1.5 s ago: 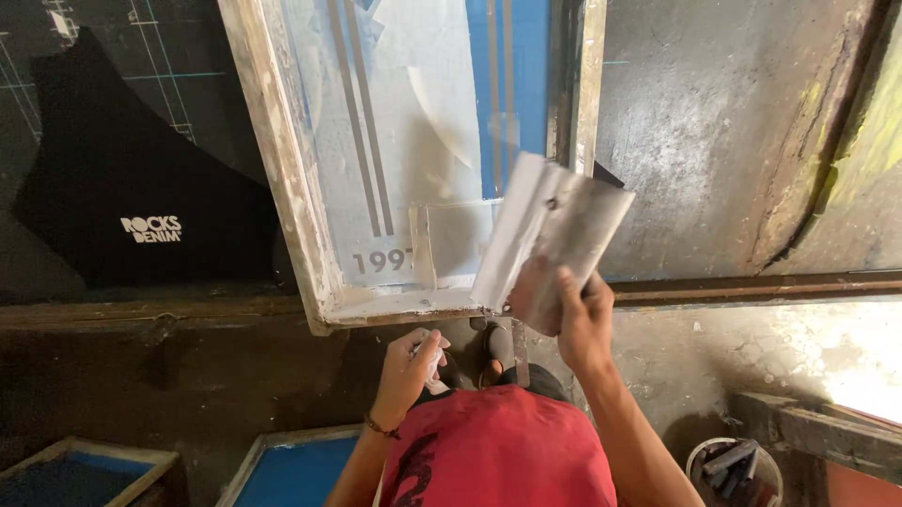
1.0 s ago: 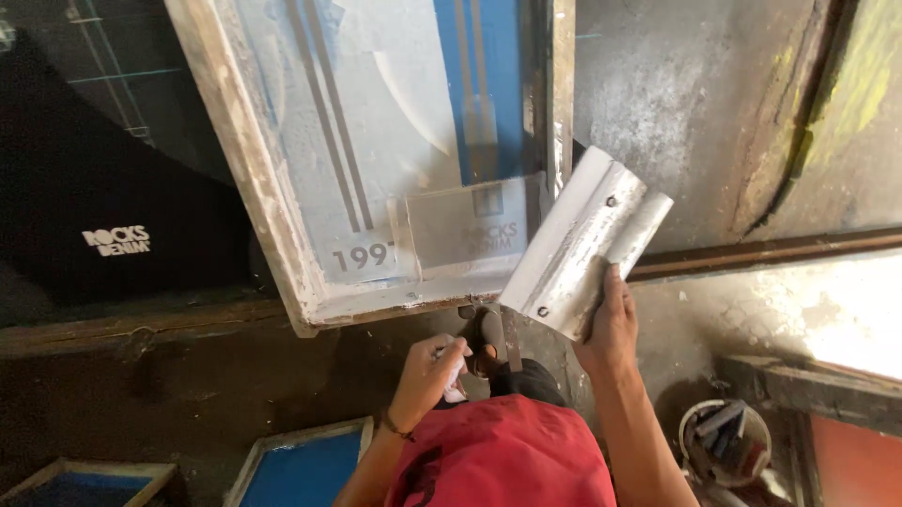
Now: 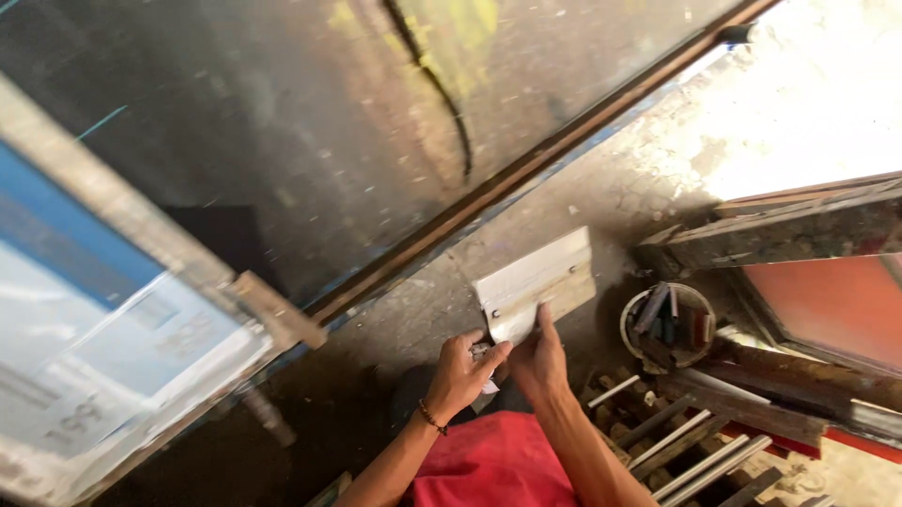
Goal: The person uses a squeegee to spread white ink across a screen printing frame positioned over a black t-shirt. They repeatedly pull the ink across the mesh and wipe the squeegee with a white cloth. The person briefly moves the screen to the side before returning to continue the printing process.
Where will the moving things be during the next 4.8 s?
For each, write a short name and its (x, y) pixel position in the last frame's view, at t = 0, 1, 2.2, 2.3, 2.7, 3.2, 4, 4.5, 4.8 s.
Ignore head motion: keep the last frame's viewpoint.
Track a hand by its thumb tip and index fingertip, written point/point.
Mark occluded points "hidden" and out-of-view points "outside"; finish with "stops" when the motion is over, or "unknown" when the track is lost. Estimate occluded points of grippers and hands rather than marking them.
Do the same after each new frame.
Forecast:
metal squeegee: (536, 284) (544, 211) (478, 199) (476, 200) (484, 203) (484, 203) hidden hidden hidden
crumpled white cloth: (482, 366) (512, 248) (458, 211) (458, 214) (459, 208) (517, 197) (570, 286) (378, 327) (324, 311)
left hand: (512, 346)/(491, 361) (519, 233)/(512, 238) (462, 206)/(458, 210) (461, 209)/(457, 212) (464, 201)/(454, 200) (521, 204)/(519, 196) (584, 290)/(581, 260) (340, 384)/(320, 339) (101, 444)/(80, 428)
right hand: (543, 310)/(522, 298) (522, 232)/(519, 239) (468, 218)/(465, 217) (466, 225)/(464, 217) (480, 215)/(480, 213) (528, 196)/(511, 198) (581, 271)/(567, 279) (381, 340)/(381, 318) (318, 307)/(311, 300)

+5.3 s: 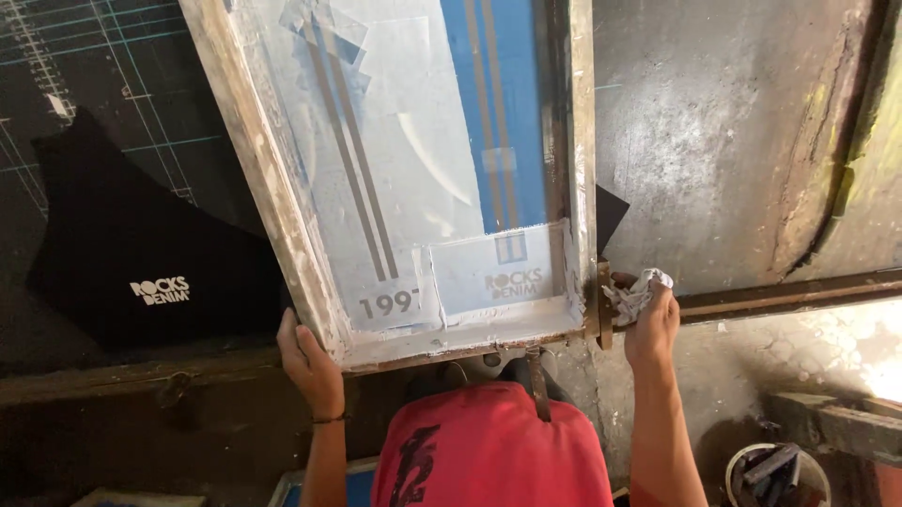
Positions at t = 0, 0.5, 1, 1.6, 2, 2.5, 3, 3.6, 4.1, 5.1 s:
crumpled white cloth: (636, 294) (636, 292) (622, 297) (616, 289) (615, 291) (603, 292) (620, 286) (642, 285) (621, 293) (673, 402)
wooden screen printing frame with white ink: (416, 148) (414, 153) (381, 163) (375, 171) (371, 169) (362, 169) (375, 168) (426, 167) (432, 187) (375, 218)
left hand: (302, 332)/(291, 311) (292, 321)/(302, 307) (277, 330)/(292, 306) (282, 343)/(298, 318) (285, 340)/(301, 321) (278, 339)/(292, 324) (276, 349)/(291, 326) (296, 340)/(305, 318) (304, 327)/(298, 322) (616, 344)/(548, 303)
right hand: (657, 284)/(627, 276) (660, 274)/(646, 287) (644, 289)/(633, 284) (637, 278)/(623, 271) (635, 280)/(623, 273) (623, 282)/(611, 276) (640, 280)/(628, 275) (661, 275)/(652, 271) (642, 276)/(626, 296) (711, 382)/(658, 395)

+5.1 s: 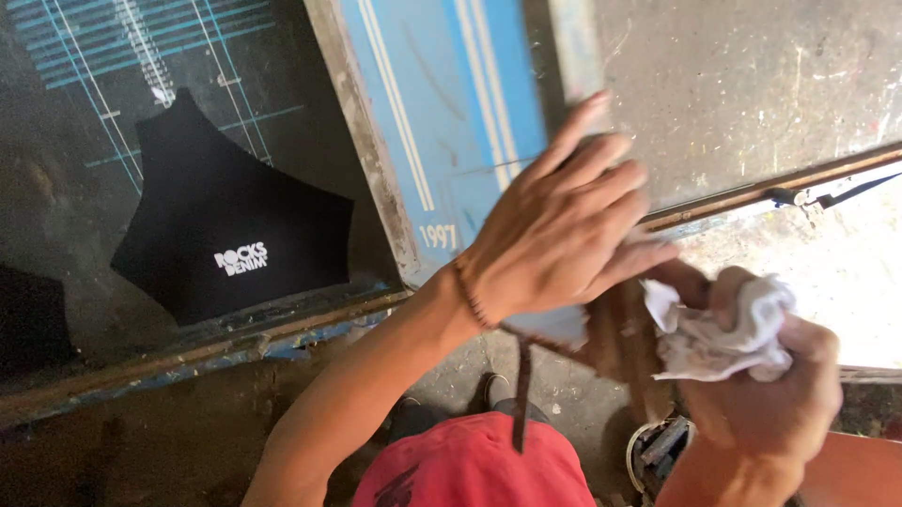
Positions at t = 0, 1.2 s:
crumpled white cloth: (722, 331) (755, 273)
wooden screen printing frame with white ink: (472, 127) (607, 127)
left hand: (675, 254)/(616, 228) (473, 225)/(491, 186)
right hand: (772, 317)/(707, 322) (807, 257)/(782, 261)

